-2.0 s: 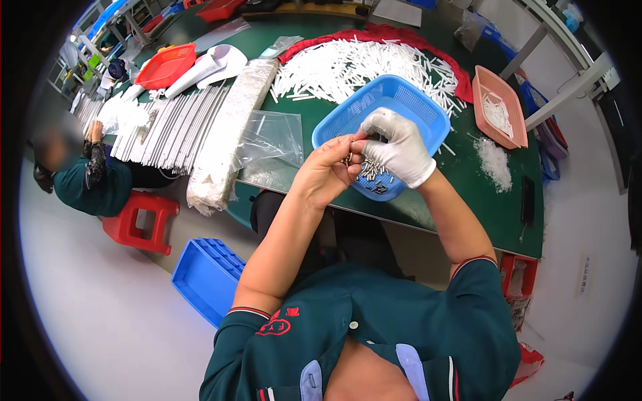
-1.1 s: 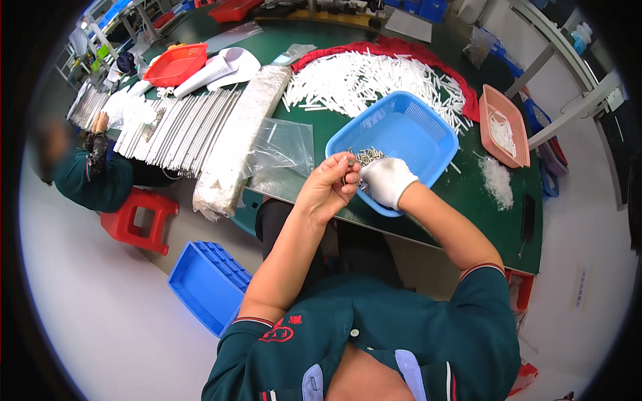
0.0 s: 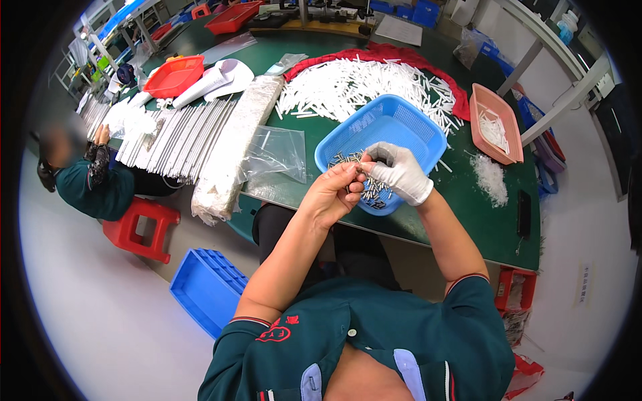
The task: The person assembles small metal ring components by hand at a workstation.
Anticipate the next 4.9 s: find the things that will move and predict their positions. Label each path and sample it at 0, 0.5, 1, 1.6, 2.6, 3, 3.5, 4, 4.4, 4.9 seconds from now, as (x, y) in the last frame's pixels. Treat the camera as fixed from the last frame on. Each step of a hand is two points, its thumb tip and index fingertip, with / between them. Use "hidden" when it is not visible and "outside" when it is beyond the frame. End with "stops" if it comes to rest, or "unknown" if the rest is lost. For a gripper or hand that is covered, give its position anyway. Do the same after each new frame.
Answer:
handful of small metal ring components: (349, 184) (349, 182) (336, 173) (329, 178) (343, 184) (347, 177) (328, 172) (328, 176) (336, 183) (345, 186)
left hand: (352, 165)/(359, 166) (350, 160)/(358, 163) (338, 152)/(348, 154) (330, 165)/(333, 159) (343, 167)/(353, 165) (349, 160)/(361, 161) (329, 156)/(337, 152) (328, 162)/(335, 157) (338, 166)/(345, 163) (350, 168)/(357, 168)
right hand: (363, 166)/(363, 162) (361, 169)/(363, 159) (358, 160)/(358, 152) (358, 182)/(359, 184) (362, 172)/(362, 167) (362, 169)/(364, 161) (358, 162)/(357, 157) (365, 175)/(364, 175) (360, 162)/(359, 161) (363, 171)/(364, 165)

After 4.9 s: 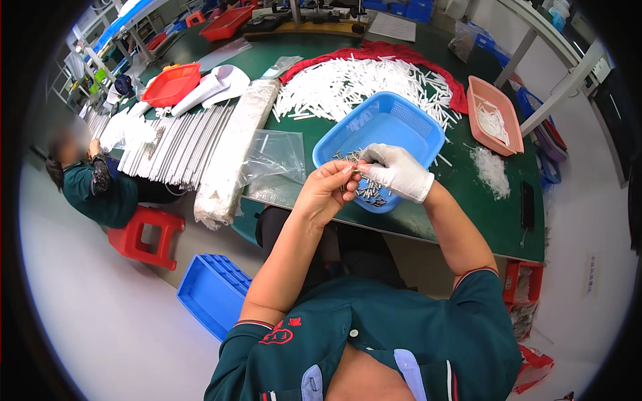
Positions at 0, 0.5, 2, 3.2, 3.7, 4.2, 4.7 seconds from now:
handful of small metal ring components: (345, 185) (346, 178) (342, 182) (329, 175) (327, 177) (330, 180) (336, 180)
left hand: (348, 167)/(356, 167) (349, 159)/(358, 160) (343, 166)/(348, 163) (331, 157)/(338, 154) (328, 158)/(333, 156) (332, 162)/(337, 163) (338, 160)/(343, 160)
right hand: (362, 169)/(363, 164) (361, 165)/(362, 156) (358, 165)/(358, 157) (361, 166)/(360, 162) (375, 184)/(373, 184) (372, 179)/(372, 179) (367, 166)/(366, 159)

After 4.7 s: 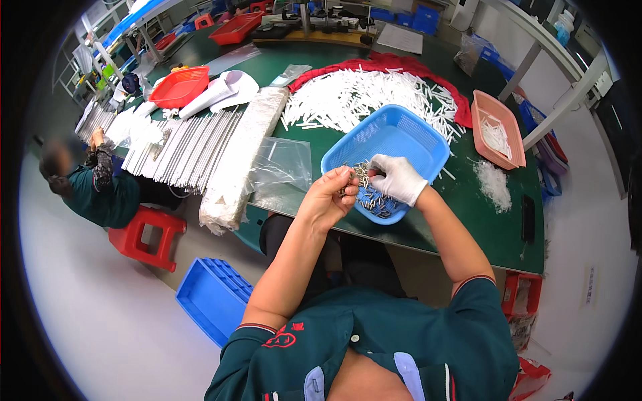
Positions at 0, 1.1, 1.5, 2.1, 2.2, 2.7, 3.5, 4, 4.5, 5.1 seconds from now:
left hand: (345, 171)/(351, 171) (355, 169)/(365, 169) (351, 163)/(362, 165) (341, 171)/(344, 168) (340, 173)/(345, 171) (349, 174)/(354, 174) (348, 173)/(354, 176) (354, 164)/(364, 167) (343, 167)/(346, 166) (341, 173)/(347, 173)
right hand: (373, 177)/(372, 171) (365, 176)/(367, 167) (365, 171)/(364, 162) (374, 187)/(377, 187) (374, 188)/(377, 187) (365, 171)/(367, 167) (369, 179)/(368, 170) (366, 176)/(369, 168) (372, 184)/(371, 180) (376, 193)/(379, 191)

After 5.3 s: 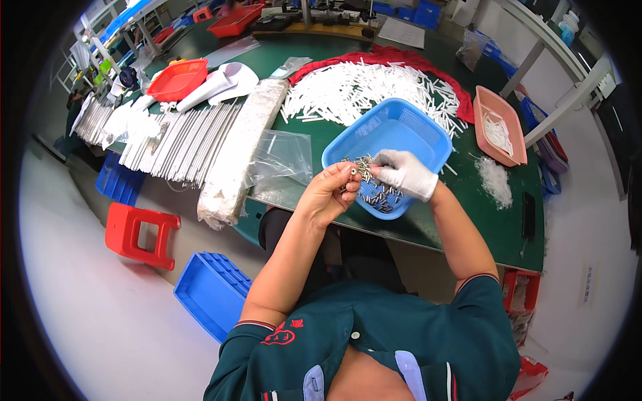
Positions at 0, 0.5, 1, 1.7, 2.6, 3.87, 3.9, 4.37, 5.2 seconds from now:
left hand: (346, 167)/(353, 167) (355, 169)/(361, 170) (355, 163)/(363, 167) (345, 163)/(350, 158) (357, 170)/(364, 169) (356, 159)/(366, 160) (354, 159)/(364, 160) (345, 163)/(350, 159) (356, 168)/(363, 168)
right hand: (373, 170)/(375, 171) (368, 172)/(368, 178) (365, 170)/(368, 163) (377, 183)/(377, 182) (370, 168)/(373, 160) (370, 165)/(370, 157) (370, 165)/(370, 156) (380, 183)/(380, 181) (375, 170)/(373, 163)

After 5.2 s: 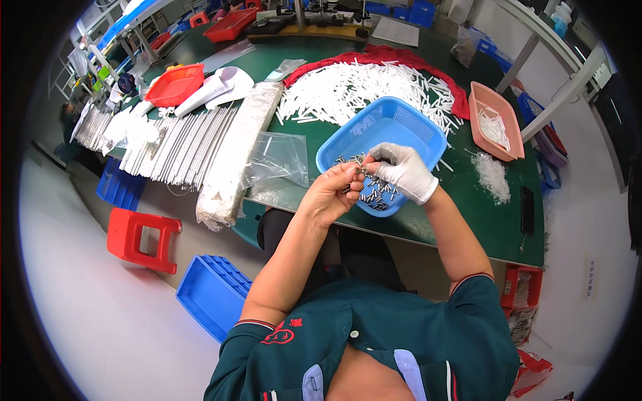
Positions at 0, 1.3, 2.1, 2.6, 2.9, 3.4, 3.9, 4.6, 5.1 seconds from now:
handful of small metal ring components: (346, 187) (338, 180) (344, 186) (348, 188) (346, 186) (336, 178) (336, 184) (343, 187) (344, 190)
left hand: (350, 167)/(357, 167) (340, 160)/(346, 159) (347, 166)/(353, 167) (352, 167)/(358, 168) (351, 160)/(362, 161) (337, 159)/(343, 159) (337, 166)/(342, 162) (346, 167)/(353, 166) (351, 168)/(361, 168)
right hand: (369, 168)/(366, 161) (372, 179)/(371, 177) (369, 158)/(368, 155) (364, 170)/(364, 165) (362, 170)/(363, 161) (365, 163)/(362, 157) (374, 176)/(372, 175) (364, 167)/(364, 164) (364, 172)/(366, 167)

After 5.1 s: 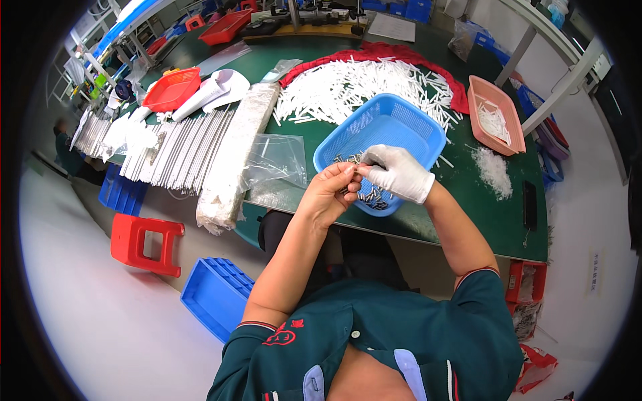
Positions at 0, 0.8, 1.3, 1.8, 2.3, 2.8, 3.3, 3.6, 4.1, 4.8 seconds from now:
handful of small metal ring components: (343, 189) (348, 182) (341, 184) (334, 185) (340, 185) (345, 188) (353, 184) (350, 182) (344, 181) (270, 201)
left hand: (349, 167)/(359, 167) (348, 164)/(359, 164) (340, 166)/(348, 161) (335, 165)/(342, 161) (343, 167)/(348, 165) (350, 169)/(358, 165) (354, 160)/(366, 159) (351, 162)/(360, 159) (342, 156)/(351, 162) (260, 182)/(267, 187)
right hand: (363, 171)/(364, 166) (363, 169)/(364, 163) (368, 165)/(368, 162) (370, 174)/(369, 174) (364, 163)/(363, 158) (359, 170)/(359, 163) (363, 170)/(368, 160) (366, 165)/(368, 159) (364, 154)/(364, 147) (267, 151)/(256, 146)

